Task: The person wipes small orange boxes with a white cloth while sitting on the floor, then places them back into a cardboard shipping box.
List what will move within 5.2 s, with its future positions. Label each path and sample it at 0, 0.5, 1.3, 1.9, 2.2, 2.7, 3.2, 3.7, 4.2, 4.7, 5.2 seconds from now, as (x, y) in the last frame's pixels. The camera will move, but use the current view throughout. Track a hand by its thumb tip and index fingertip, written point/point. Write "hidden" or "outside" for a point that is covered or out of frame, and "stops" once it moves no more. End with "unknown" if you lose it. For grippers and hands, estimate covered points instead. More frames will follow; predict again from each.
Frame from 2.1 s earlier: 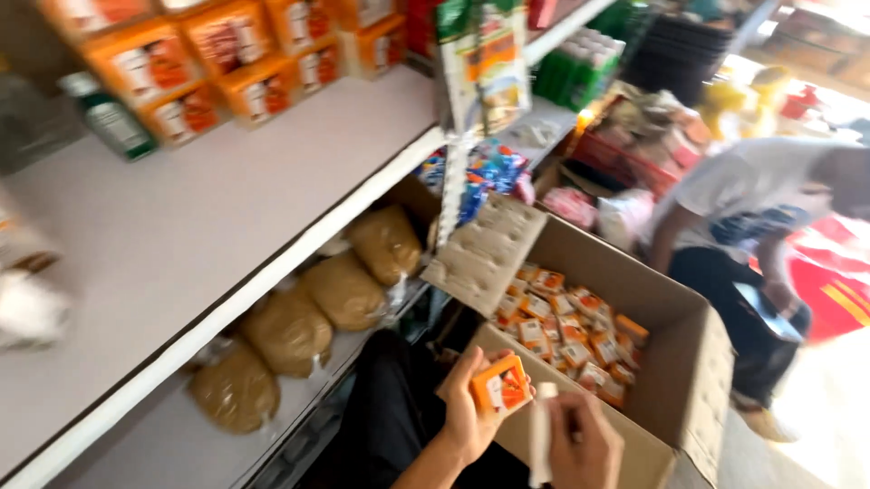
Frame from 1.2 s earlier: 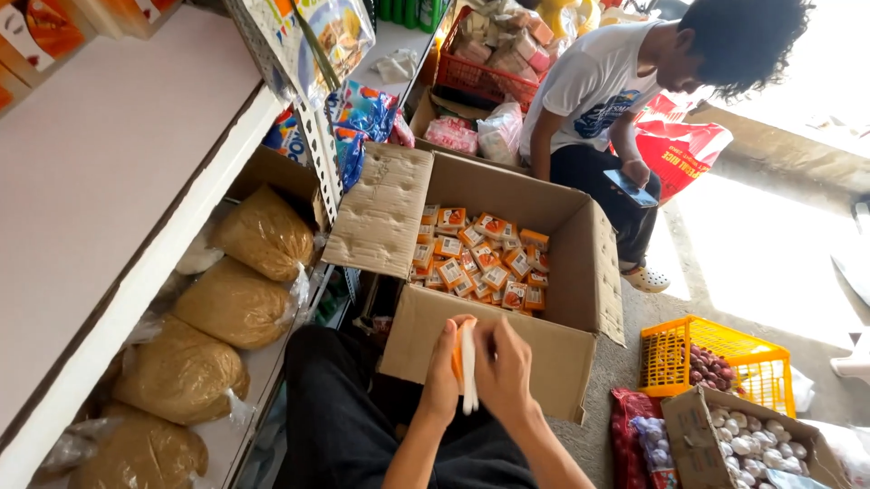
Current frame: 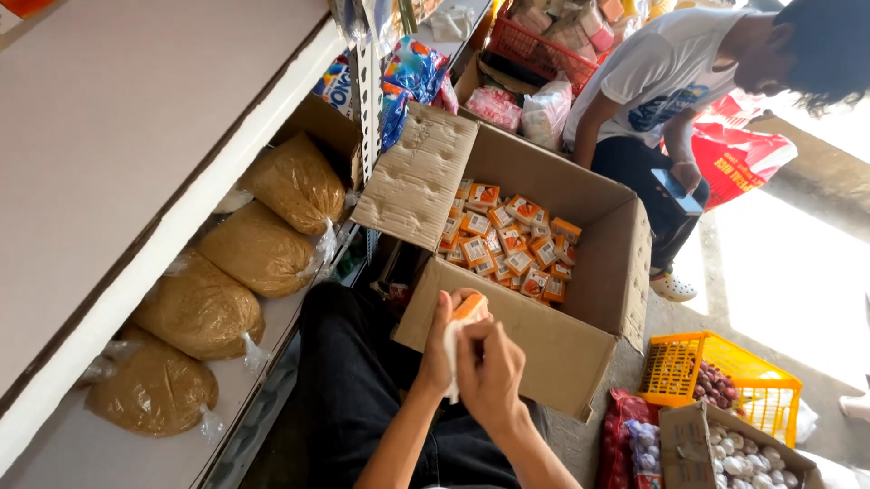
small orange soap box: (469, 312) (460, 326) (447, 301) (456, 317) (450, 314) (453, 323) (450, 318) (442, 304) (461, 315) (453, 314) (443, 299)
white cloth: (453, 353) (481, 320) (433, 334) (476, 303) (464, 307) (466, 295) (441, 329) (468, 295) (491, 302) (490, 308) (461, 292)
left hand: (436, 296)/(483, 302) (426, 287)/(481, 295) (411, 282)/(457, 276) (436, 284)/(475, 285) (418, 282)/(466, 280) (434, 297)/(462, 316) (476, 387)/(467, 287) (392, 279)/(445, 256) (479, 314)/(480, 294) (448, 316)/(443, 316) (433, 299)/(440, 284)
right hand: (462, 326)/(469, 331) (489, 300)/(494, 317) (439, 329)/(444, 324) (469, 316)/(470, 302) (463, 320)/(461, 308) (463, 315)/(461, 302) (463, 344)/(460, 336) (467, 305)/(471, 306) (496, 299)/(484, 303) (491, 322)/(487, 307) (462, 330)/(471, 292)

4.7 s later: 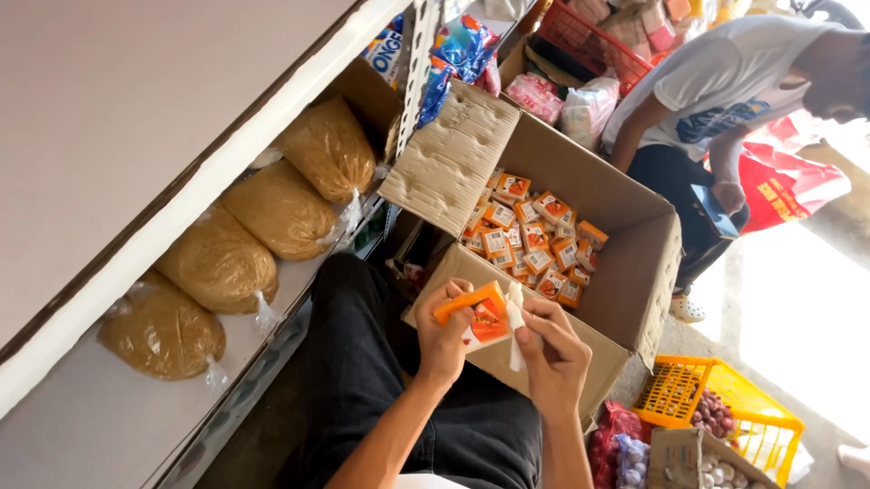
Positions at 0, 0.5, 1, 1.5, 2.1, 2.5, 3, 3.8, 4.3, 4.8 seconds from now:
small orange soap box: (476, 315) (468, 298) (499, 316) (485, 304) (483, 302) (463, 317) (462, 315) (488, 359) (468, 331) (454, 322)
white cloth: (515, 316) (489, 295) (516, 307) (508, 312) (504, 319) (494, 309) (493, 323) (513, 317) (501, 327) (510, 308)
left hand: (470, 316)/(465, 315) (457, 296)/(467, 281) (474, 307)/(510, 312) (467, 307)/(504, 307) (472, 312)/(488, 305) (466, 325)/(482, 286) (443, 288)/(490, 297) (484, 336)/(497, 318) (425, 294)/(468, 308) (421, 286)/(454, 297)
right hand: (514, 331)/(512, 314) (483, 334)/(499, 297) (514, 338)/(506, 318) (492, 342)/(509, 318) (494, 341)/(491, 320) (489, 343)/(485, 319) (470, 380)/(477, 334) (513, 355)/(513, 334) (497, 354)/(505, 332) (498, 355)/(501, 338)

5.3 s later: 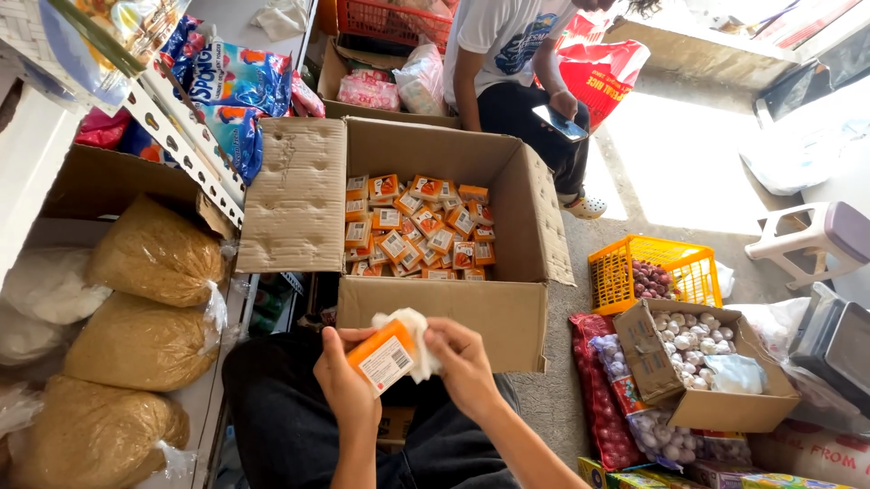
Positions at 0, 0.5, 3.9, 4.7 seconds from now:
small orange soap box: (382, 357) (405, 346) hidden hidden
small orange soap box: hidden hidden (275, 290) (448, 344)
white cloth: (413, 338) (434, 338) (406, 275) (481, 334)
left hand: (324, 335)/(371, 338) (402, 334)/(401, 343) (239, 264)/(240, 242) (429, 320)/(462, 326)
right hand: (423, 339)/(412, 323) (426, 344)/(423, 330) (430, 282)/(431, 267) (461, 388)/(461, 335)

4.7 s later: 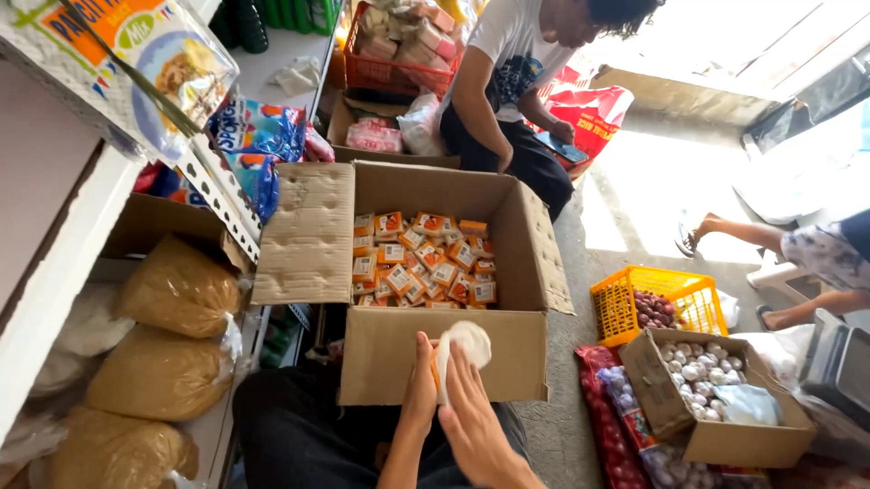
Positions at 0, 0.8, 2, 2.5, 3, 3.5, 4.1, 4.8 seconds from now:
small orange soap box: (436, 364) (411, 371) (417, 368) (419, 401) (422, 407) (427, 422) (421, 376) (425, 378)
white cloth: (464, 350) (433, 354) (414, 392) (440, 355) (425, 385) (409, 397) (448, 359) (452, 356)
left hand: (416, 340)/(451, 347) (390, 347)/(428, 339) (373, 354)/(426, 352) (410, 379)/(438, 370) (428, 394)/(437, 364) (426, 400)/(445, 353) (393, 350)/(422, 348) (432, 377)/(420, 357)
right hand: (445, 403)/(446, 352) (435, 393)/(421, 387) (408, 390)/(418, 394) (439, 398)/(409, 372) (435, 398)/(421, 378) (428, 410)/(416, 397) (459, 358)/(450, 343) (455, 354)/(450, 348)

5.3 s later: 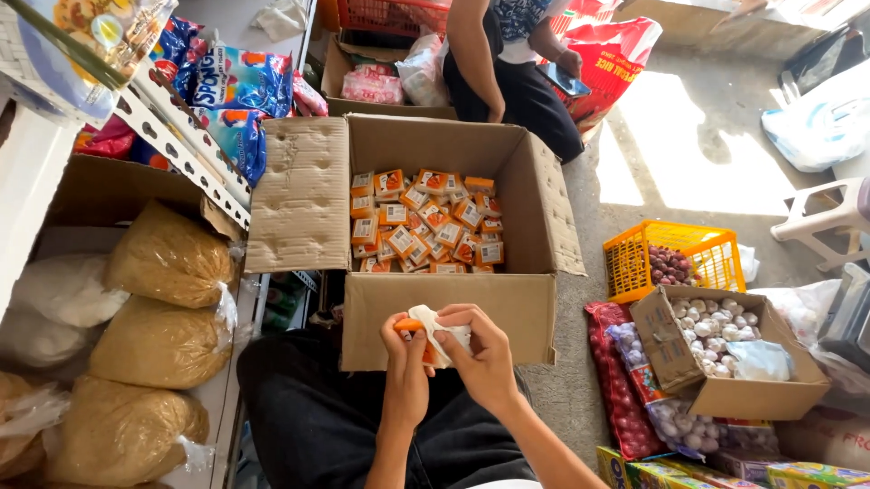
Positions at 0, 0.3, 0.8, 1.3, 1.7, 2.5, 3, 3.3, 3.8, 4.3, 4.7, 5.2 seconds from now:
small orange soap box: (415, 340) (406, 336) (400, 344) (411, 337) (413, 344) (417, 360) (416, 391) (414, 386) (415, 340) (422, 341) (402, 364) (407, 215)
white cloth: (438, 330) (423, 360) (418, 361) (430, 340) (430, 339) (431, 330) (408, 357) (406, 354) (415, 370) (445, 349) (458, 385) (458, 380)
left hand: (415, 334)/(408, 314) (396, 339)/(413, 320) (384, 330)/(420, 314) (388, 327)/(418, 319) (398, 337)/(424, 315) (407, 347)/(430, 332) (422, 380)/(425, 337) (413, 373)/(422, 337) (376, 331)/(409, 322) (403, 329)/(426, 330) (429, 379)/(381, 344) (436, 233)/(389, 178)
right hand: (436, 339)/(438, 328) (420, 369)/(427, 363) (415, 373)/(413, 356) (437, 352)/(428, 337) (439, 349)/(436, 336) (428, 342)/(427, 328) (418, 367)/(414, 359) (419, 364)/(413, 354) (424, 370)/(421, 363) (449, 354)/(455, 351) (458, 376)/(460, 377) (459, 370)/(461, 373)

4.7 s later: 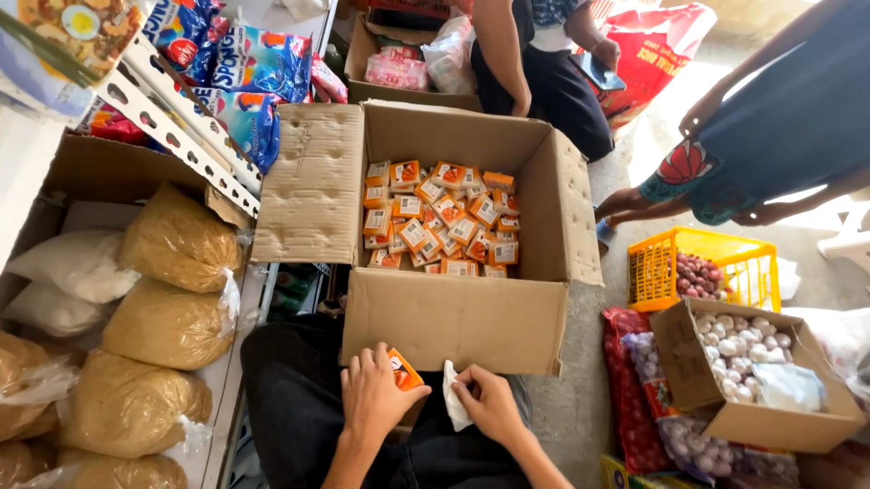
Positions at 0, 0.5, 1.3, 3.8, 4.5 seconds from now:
small orange soap box: (401, 371) (415, 221) hidden hidden hidden
small orange soap box: hidden hidden hidden (237, 381) (436, 369)
white cloth: (455, 398) (457, 392) (458, 369) (437, 398) (442, 366)
left hand: (427, 388)/(382, 348) (444, 241)/(398, 182) (386, 370)/(375, 355) (226, 378)/(218, 340) (425, 343)/(450, 337)
right hand: (457, 389)/(459, 390) (459, 382)/(461, 385) (461, 363)/(460, 363) (454, 379)/(457, 373) (447, 385)/(444, 361)

